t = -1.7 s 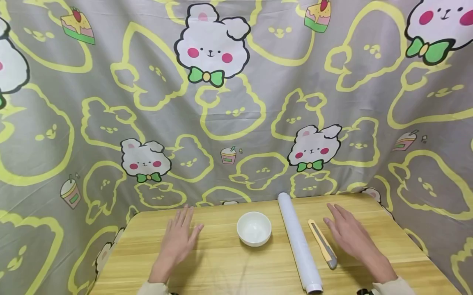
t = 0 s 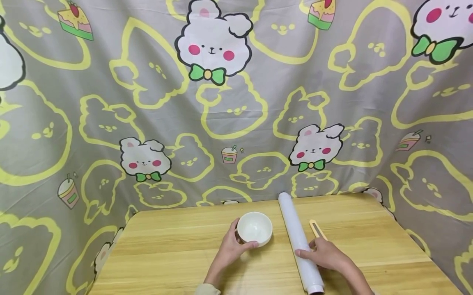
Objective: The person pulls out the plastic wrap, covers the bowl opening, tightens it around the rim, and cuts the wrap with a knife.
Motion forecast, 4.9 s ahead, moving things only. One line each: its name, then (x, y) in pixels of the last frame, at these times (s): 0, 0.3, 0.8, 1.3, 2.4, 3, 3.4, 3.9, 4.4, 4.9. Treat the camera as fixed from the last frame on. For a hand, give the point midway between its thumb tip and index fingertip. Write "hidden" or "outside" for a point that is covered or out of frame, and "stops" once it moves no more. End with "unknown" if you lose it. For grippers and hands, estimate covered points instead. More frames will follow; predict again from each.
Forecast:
white bowl: (254, 229) (254, 230) (251, 238) (251, 243) (260, 241) stops
roll of plastic wrap: (299, 241) (298, 241) (292, 238) (279, 236) (256, 219) stops
left hand: (248, 232) (247, 232) (246, 240) (245, 245) (255, 242) (256, 239) (236, 215) stops
right hand: (304, 253) (302, 258) (299, 252) (289, 248) (274, 221) (271, 218) (273, 214) (279, 213) (279, 212) (279, 208)

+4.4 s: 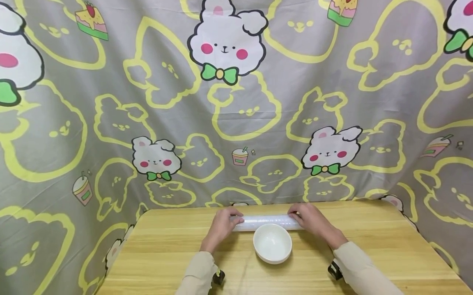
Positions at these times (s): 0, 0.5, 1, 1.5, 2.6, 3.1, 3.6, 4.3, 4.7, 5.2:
left hand: (243, 220) (243, 219) (253, 221) (253, 219) (238, 220) (237, 214) (234, 216) (234, 212) (233, 208) (230, 203)
right hand: (290, 216) (290, 213) (290, 211) (289, 209) (294, 211) (295, 212) (295, 212) (296, 209) (296, 205) (297, 200)

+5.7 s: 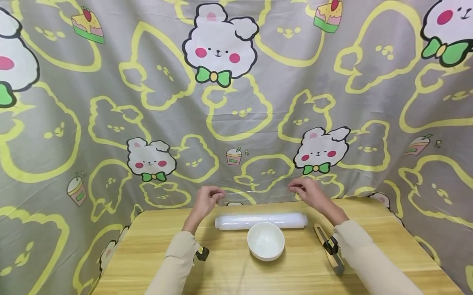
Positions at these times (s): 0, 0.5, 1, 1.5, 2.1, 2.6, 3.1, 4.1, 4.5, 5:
left hand: (224, 196) (223, 190) (221, 183) (220, 180) (220, 181) (218, 201) (218, 228) (223, 273) (226, 276) (231, 270)
right hand: (291, 190) (291, 183) (291, 176) (292, 172) (297, 181) (302, 201) (306, 229) (307, 277) (306, 279) (300, 274)

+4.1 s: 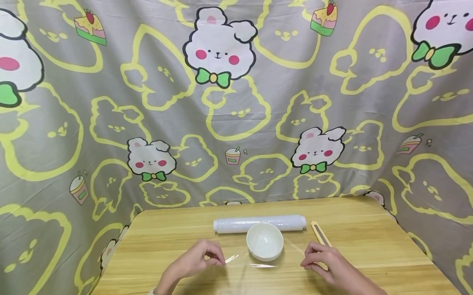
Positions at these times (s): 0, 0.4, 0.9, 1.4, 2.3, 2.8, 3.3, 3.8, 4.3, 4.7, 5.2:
left hand: (223, 269) (226, 272) (230, 267) (236, 257) (245, 239) (241, 235) (240, 236) (242, 240) (244, 246) (252, 250) (251, 249)
right hand: (305, 272) (303, 274) (298, 270) (288, 254) (283, 247) (283, 239) (281, 240) (281, 239) (288, 235) (292, 215) (287, 220)

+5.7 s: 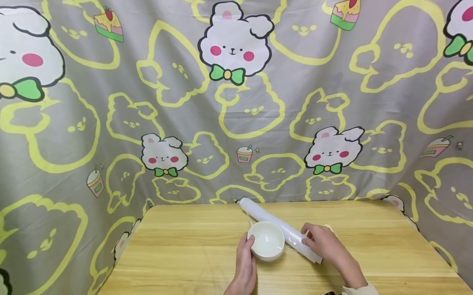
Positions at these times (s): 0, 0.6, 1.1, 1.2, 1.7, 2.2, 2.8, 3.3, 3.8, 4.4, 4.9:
white bowl: (266, 241) (260, 240) (258, 236) stops
roll of plastic wrap: (279, 228) (285, 242) (282, 242) (283, 242) (284, 242) (283, 242) (284, 242) (286, 241) (289, 241) (293, 241) (293, 243)
left hand: (250, 237) (243, 224) (244, 219) (245, 219) (249, 227) (252, 239) stops
right hand: (303, 240) (291, 254) (289, 253) (290, 251) (288, 238) (282, 240) (287, 236) (287, 237) (287, 233) (292, 234) (292, 234)

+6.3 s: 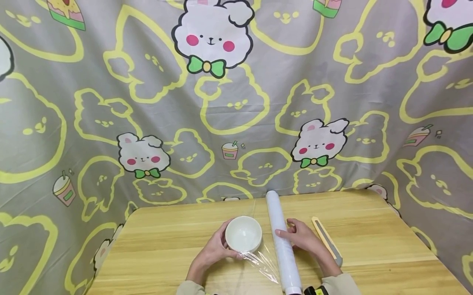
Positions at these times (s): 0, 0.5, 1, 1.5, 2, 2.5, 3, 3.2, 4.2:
yellow and gray utility knife: (327, 240) (325, 237) (322, 234) (316, 219) (310, 221) (310, 220) (311, 220) (311, 218) (271, 207)
left hand: (239, 239) (239, 240) (239, 239) (239, 240) (239, 240) (239, 239) (239, 240) (238, 239) (250, 205)
right hand: (283, 228) (305, 221) (323, 234) (315, 217) (308, 223) (309, 221) (310, 220) (309, 217) (269, 201)

